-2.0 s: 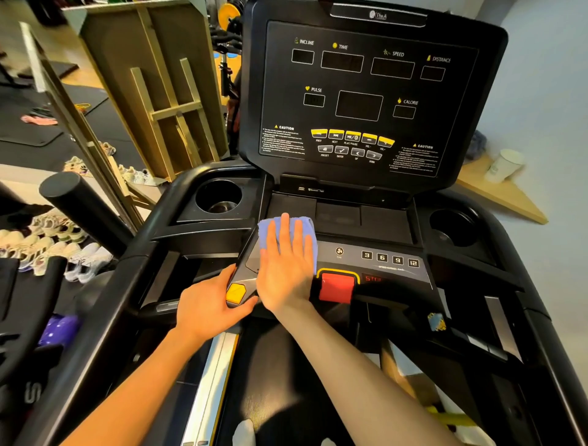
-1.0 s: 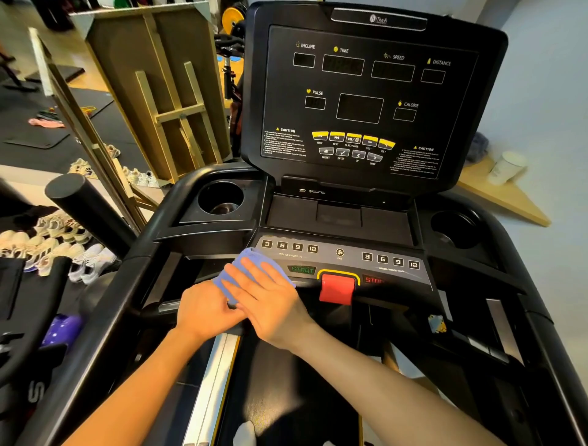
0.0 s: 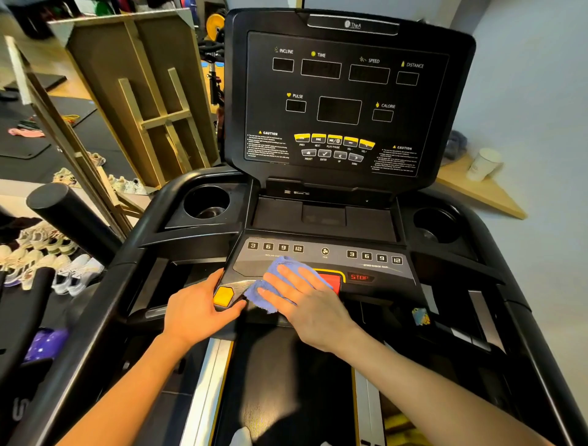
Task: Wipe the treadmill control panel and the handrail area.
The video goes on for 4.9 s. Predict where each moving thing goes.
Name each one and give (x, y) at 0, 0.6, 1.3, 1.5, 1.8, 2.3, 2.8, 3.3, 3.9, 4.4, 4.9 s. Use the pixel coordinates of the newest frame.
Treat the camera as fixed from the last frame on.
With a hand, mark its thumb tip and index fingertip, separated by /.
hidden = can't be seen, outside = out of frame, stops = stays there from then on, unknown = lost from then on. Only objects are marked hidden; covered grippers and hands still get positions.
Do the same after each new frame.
blue microfiber towel: (286, 284) (322, 289) (388, 302) (399, 307) (408, 317) (397, 286) (378, 262) (299, 250) (248, 270) (242, 285) (290, 291)
left hand: (242, 297)/(224, 266) (242, 297)/(223, 265) (243, 298)/(224, 268) (243, 298)/(223, 269) (244, 297)/(225, 270) (243, 296)/(226, 268) (243, 296)/(226, 266) (243, 298)/(229, 270) (226, 302)/(214, 311) (234, 301)/(225, 307) (242, 305)/(228, 269)
right hand: (287, 308)/(264, 285) (329, 309)/(315, 280) (399, 324)/(389, 287) (408, 331)/(400, 295) (409, 342)/(409, 306) (382, 295)/(404, 266) (359, 248)/(378, 233) (272, 247)/(285, 223) (220, 297)/(214, 276) (231, 310)/(217, 287) (292, 311)/(265, 301)

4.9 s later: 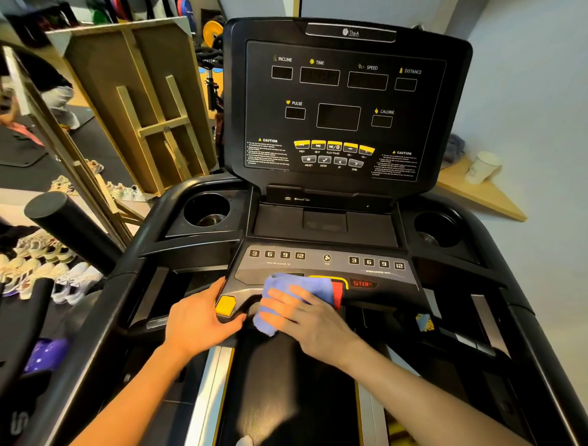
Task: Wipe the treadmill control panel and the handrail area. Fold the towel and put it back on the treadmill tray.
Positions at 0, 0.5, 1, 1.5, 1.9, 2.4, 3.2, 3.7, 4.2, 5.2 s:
blue microfiber towel: (292, 299) (320, 299) (267, 283) (270, 296) (295, 292) (342, 276) (432, 254) (355, 265) (357, 267) (344, 194)
left hand: (245, 314)/(229, 277) (244, 312)/(228, 276) (243, 311)/(232, 283) (247, 311)/(228, 280) (245, 312)/(231, 281) (245, 312)/(230, 278) (249, 321)/(234, 274) (273, 299)/(249, 250) (340, 241)/(330, 242) (318, 180)/(324, 171)
right hand: (295, 319)/(267, 310) (319, 319)/(292, 301) (244, 294)/(237, 285) (265, 324)/(237, 311) (299, 307)/(274, 296) (350, 302)/(346, 266) (427, 272)/(419, 245) (327, 257)/(335, 230) (364, 239)/(361, 231) (375, 187)/(374, 179)

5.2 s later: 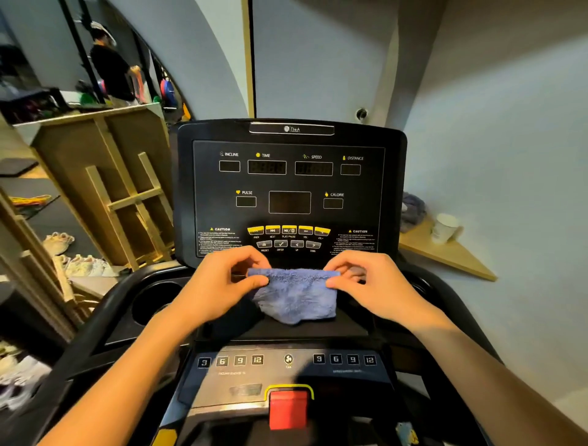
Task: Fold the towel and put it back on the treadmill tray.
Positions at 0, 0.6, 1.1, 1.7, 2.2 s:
blue microfiber towel: (294, 294) (291, 316) stops
left hand: (266, 281)/(270, 272) (268, 295)/(263, 286) (273, 293)/(259, 283) (280, 329)/(278, 305) (272, 330)/(280, 302)
right hand: (327, 283)/(324, 276) (315, 290)/(319, 283) (316, 290)/(327, 287) (306, 322)/(301, 301) (320, 323)/(312, 317)

